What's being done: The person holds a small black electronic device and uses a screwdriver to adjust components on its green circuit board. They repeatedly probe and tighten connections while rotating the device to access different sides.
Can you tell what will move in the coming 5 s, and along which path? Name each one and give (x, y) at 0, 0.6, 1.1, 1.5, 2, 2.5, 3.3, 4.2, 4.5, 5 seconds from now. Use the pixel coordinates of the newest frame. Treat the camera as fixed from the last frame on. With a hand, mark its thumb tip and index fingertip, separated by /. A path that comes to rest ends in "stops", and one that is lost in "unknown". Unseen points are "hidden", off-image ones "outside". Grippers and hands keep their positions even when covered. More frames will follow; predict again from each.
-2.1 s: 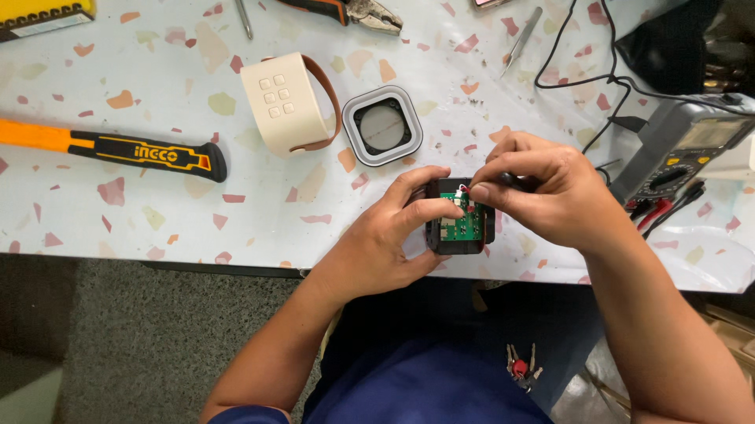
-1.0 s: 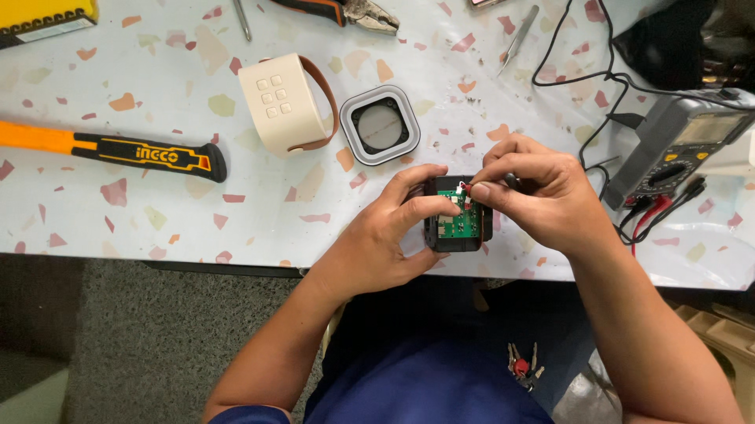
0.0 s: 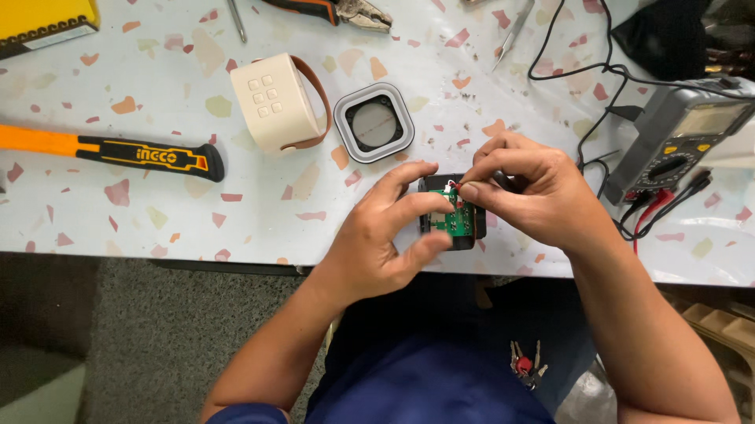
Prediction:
black precision screwdriver: (503, 180) (503, 180) (505, 184) (511, 210) (485, 210) (476, 208) (497, 162) (472, 168) (461, 165) (457, 165)
left hand: (455, 246)/(452, 209) (445, 210)/(456, 200) (450, 213)/(459, 205) (451, 211)/(460, 205) (440, 208)/(457, 202) (441, 209)/(439, 194) (432, 214)/(426, 179) (429, 205)/(427, 203) stops
right hand: (462, 189)/(462, 191) (463, 191)/(467, 195) (464, 191)/(462, 191) (471, 213)/(472, 205) (465, 210)/(465, 204) (466, 206)/(465, 204) (456, 172)/(451, 171) (445, 184)/(444, 185) (445, 181)/(446, 184) (452, 186)/(457, 193)

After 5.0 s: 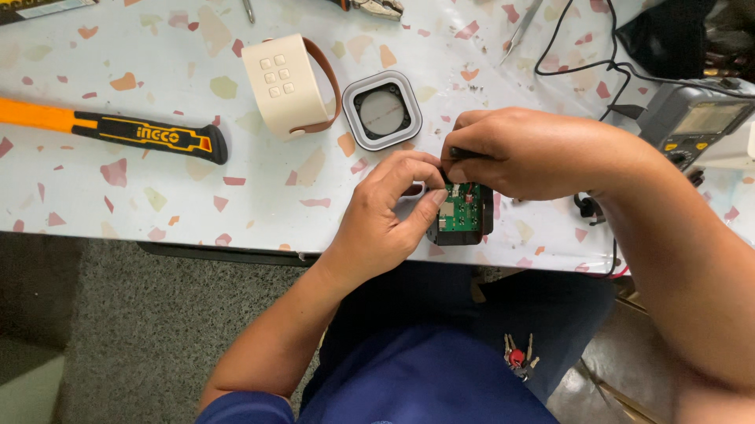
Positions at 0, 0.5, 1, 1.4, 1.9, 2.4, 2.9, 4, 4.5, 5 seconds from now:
black precision screwdriver: (465, 154) (458, 157) (461, 159) (479, 162) (498, 190) (474, 194) (468, 194) (477, 192) (467, 197) (499, 192)
left hand: (439, 192)/(439, 190) (440, 192)/(439, 190) (439, 192)/(438, 190) (439, 192)/(443, 186) (441, 193)/(451, 186) (438, 193)/(441, 171) (437, 193)/(438, 177) (438, 194)/(434, 186) stops
right hand: (459, 174)/(463, 182) (456, 171)/(466, 181) (458, 174)/(469, 185) (461, 180)/(456, 181) (467, 195)/(466, 182) (459, 190)/(464, 187) (471, 190)/(468, 184) (460, 193)/(460, 183) (474, 192)/(468, 188) (484, 189)/(474, 180)

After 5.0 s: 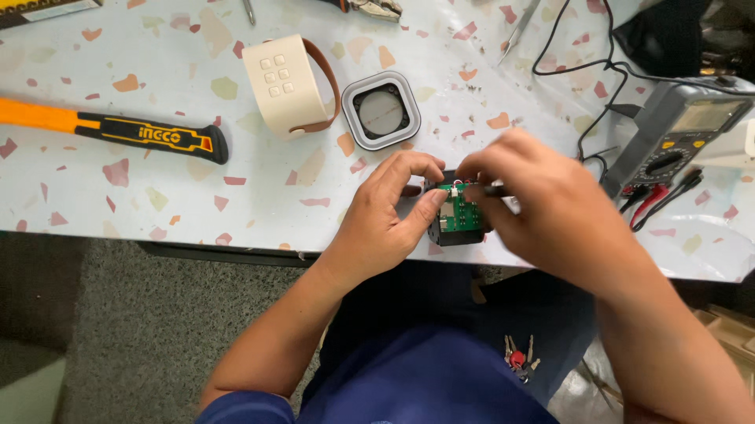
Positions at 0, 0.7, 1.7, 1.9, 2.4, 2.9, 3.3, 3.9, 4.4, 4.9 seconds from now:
small black device with green circuit board: (458, 210) (467, 208) (476, 208) (476, 209) (477, 211) (469, 207) (462, 200) (470, 195) stops
black precision screwdriver: (497, 191) (536, 198) (527, 184) (526, 184) (534, 186) (534, 251) (516, 244) (572, 187) (531, 188) (525, 189)
left hand: (438, 194)/(436, 183) (455, 193)/(447, 192) (466, 191)/(458, 190) (464, 192)/(457, 191) (470, 233)/(456, 157) (467, 244)/(455, 162) (466, 232)/(445, 158) (466, 234)/(451, 151) (473, 232)/(462, 168) (475, 233)/(462, 176)
right hand: (482, 188)/(472, 179) (510, 207)/(512, 187) (508, 198)/(512, 175) (508, 198)/(512, 175) (517, 198)/(517, 175) (502, 244)/(502, 237) (487, 240)/(490, 228) (557, 191)/(566, 162) (519, 203)/(521, 172) (514, 204)/(516, 177)

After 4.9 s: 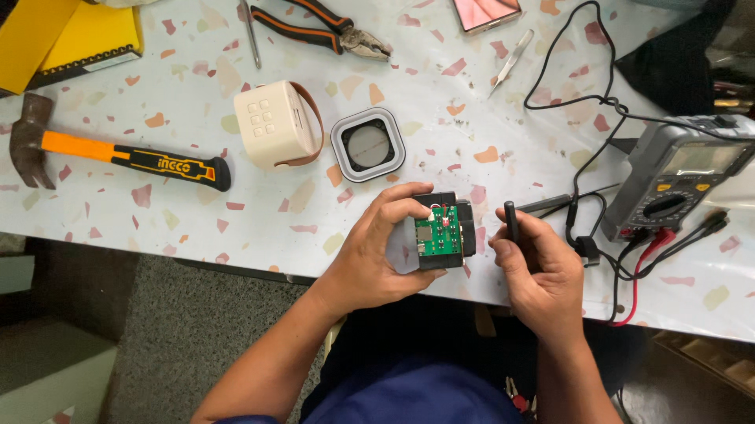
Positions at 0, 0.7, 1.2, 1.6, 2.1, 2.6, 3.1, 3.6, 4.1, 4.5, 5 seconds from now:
small black device with green circuit board: (442, 231) (444, 232) (447, 231) (448, 230) (447, 231) (445, 230) (439, 231) (430, 229) (431, 231) (435, 248) (427, 248)
black precision screwdriver: (512, 226) (510, 225) (509, 226) (510, 227) (509, 226) (508, 223) (545, 158) (489, 108) (470, 107) (473, 114) (475, 118)
left hand: (447, 271)/(429, 214) (449, 275)/(431, 211) (449, 272)/(433, 210) (448, 272)/(433, 209) (447, 274)/(426, 192) (445, 275)/(424, 186) (440, 274)/(424, 185) (422, 272)/(423, 195) (416, 250)/(426, 210) (413, 264)/(418, 233) (414, 268)/(420, 227)
right hand: (500, 241)/(504, 213) (498, 240)/(498, 215) (499, 240)/(500, 216) (499, 241)/(498, 216) (498, 241)/(498, 217) (498, 235)/(498, 212) (512, 157)/(515, 141) (475, 122)/(470, 109) (468, 121)/(470, 114) (475, 129)/(482, 121) (478, 137)/(489, 125)

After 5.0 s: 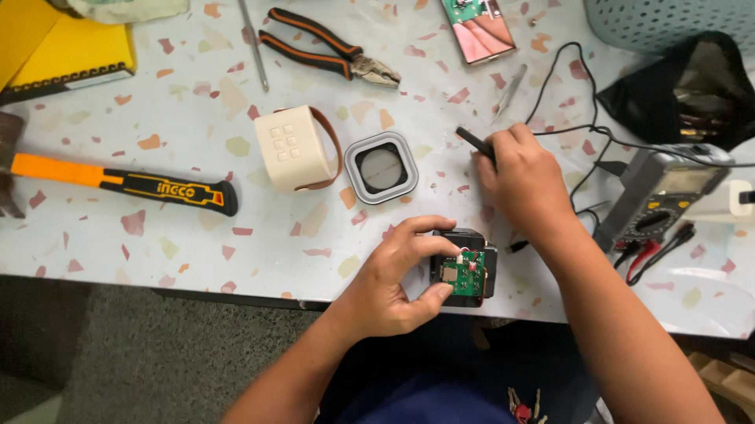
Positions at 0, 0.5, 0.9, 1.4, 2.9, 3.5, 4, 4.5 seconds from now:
black precision screwdriver: (478, 144) (485, 156) (567, 118) (524, 147) (563, 172) (523, 233) (503, 245) (516, 237)
left hand: (450, 290)/(455, 250) (445, 288)/(464, 250) (443, 286)/(461, 252) (441, 285)/(460, 250) (442, 287)/(446, 235) stops
right hand: (481, 161)/(491, 150) (489, 164)/(492, 152) (553, 122)/(536, 122) (495, 153)/(501, 149) (513, 186)/(522, 181) (489, 243)/(475, 235) (473, 251)/(464, 240) (474, 249)/(483, 234)

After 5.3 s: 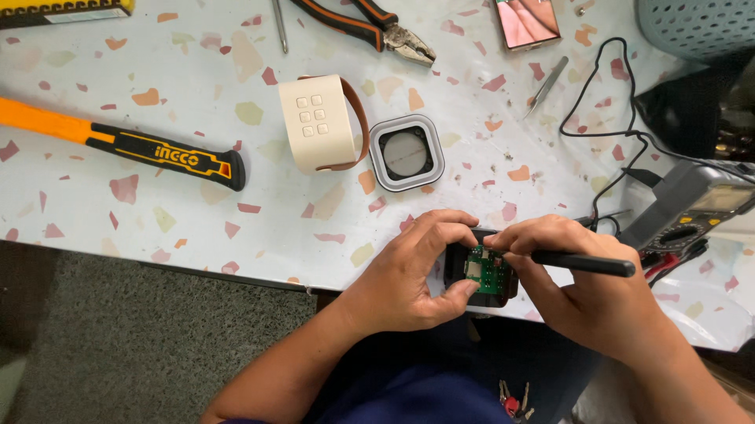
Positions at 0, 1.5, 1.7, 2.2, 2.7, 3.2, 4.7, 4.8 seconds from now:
small black device with green circuit board: (481, 270) (473, 268) (471, 265) (475, 270) (486, 281) (495, 279) (490, 272) (492, 272)
black precision screwdriver: (566, 260) (583, 271) (577, 264) (563, 247) (530, 229) (546, 249) (624, 229) (617, 235)
left hand: (468, 288)/(471, 241) (470, 292)/(460, 222) (468, 290)/(458, 224) (467, 271)/(474, 229) (490, 255)/(493, 249) (487, 295)/(492, 240) (494, 309)/(480, 253) (498, 311)/(473, 252)
right hand: (515, 257)/(517, 253) (508, 259)/(530, 256) (501, 255)/(522, 257) (493, 244)/(505, 252) (496, 261)/(532, 223) (553, 249)/(561, 211) (619, 235)/(632, 195) (614, 243)/(622, 210)

